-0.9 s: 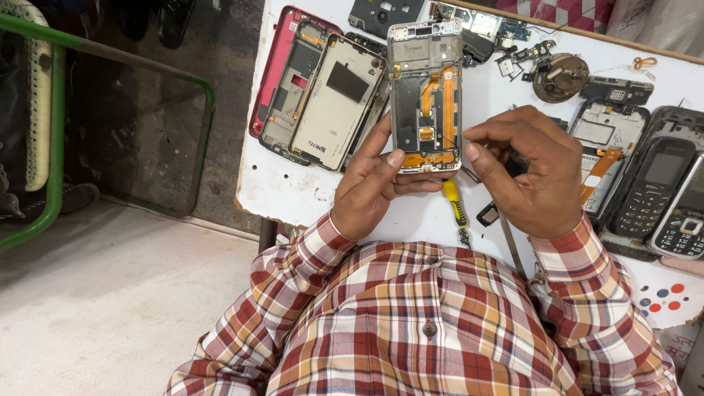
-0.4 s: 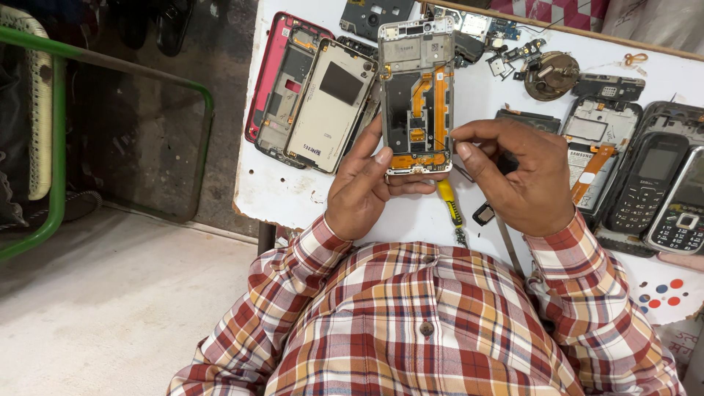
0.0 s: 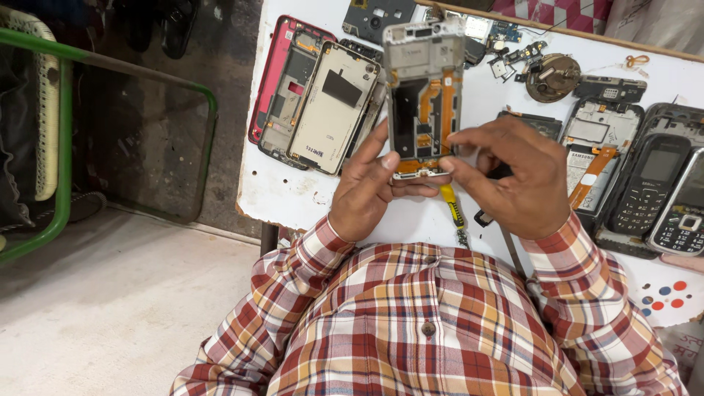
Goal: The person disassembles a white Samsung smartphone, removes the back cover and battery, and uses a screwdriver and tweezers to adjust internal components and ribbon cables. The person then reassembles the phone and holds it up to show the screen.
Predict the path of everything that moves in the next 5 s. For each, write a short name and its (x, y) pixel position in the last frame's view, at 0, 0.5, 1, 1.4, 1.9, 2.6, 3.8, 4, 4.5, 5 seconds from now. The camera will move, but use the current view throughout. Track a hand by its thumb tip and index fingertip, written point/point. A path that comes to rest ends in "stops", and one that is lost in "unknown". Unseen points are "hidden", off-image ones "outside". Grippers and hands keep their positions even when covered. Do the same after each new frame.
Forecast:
white smartphone with open back: (424, 101) (422, 103) (423, 104) (425, 108) (421, 115) (427, 126) (424, 120) (426, 117) (385, 143) (376, 139)
thin black antenna cable: (442, 160) (448, 166) (436, 192) (439, 211) (387, 252) stops
left hand: (393, 153)/(404, 112) (395, 154)/(405, 114) (407, 153)/(406, 108) (409, 155)/(407, 110) (402, 157)/(406, 117) (411, 169)/(412, 124) (413, 165)/(413, 124) (415, 167)/(414, 123) (377, 162)/(401, 106) (323, 130)/(412, 117)
right hand: (447, 164)/(454, 138) (458, 171)/(461, 166) (438, 211)/(438, 204) (431, 276)/(426, 268) (530, 147)/(515, 141) (447, 164)/(444, 113) (430, 160)/(442, 100) (435, 158)/(446, 100) (397, 215)/(399, 163) (417, 180)/(418, 168)

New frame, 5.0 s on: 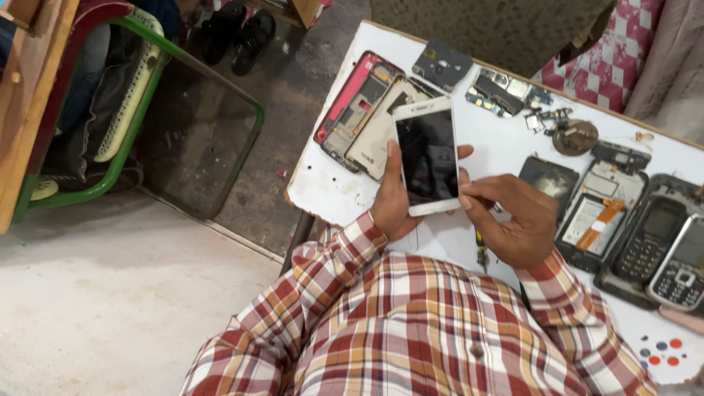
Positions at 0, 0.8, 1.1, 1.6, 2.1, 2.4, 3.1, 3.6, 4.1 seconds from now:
white smartphone with open back: (428, 156) (433, 164) (452, 179) (476, 168) (485, 165) (487, 165) (491, 160) stops
left hand: (386, 139)/(461, 145) (391, 145)/(456, 142) (415, 146)/(477, 167) (438, 161)/(476, 196) (445, 168)/(475, 207) (447, 169)/(473, 208) (448, 166)/(473, 199) (447, 168)/(477, 188) (444, 168)/(475, 184)
right hand: (463, 195)/(466, 184) (492, 179)/(495, 166) (481, 191)/(477, 179) (510, 170)/(501, 176) (519, 165)/(508, 170) (521, 165)/(511, 171) (524, 161)/(513, 163) stops

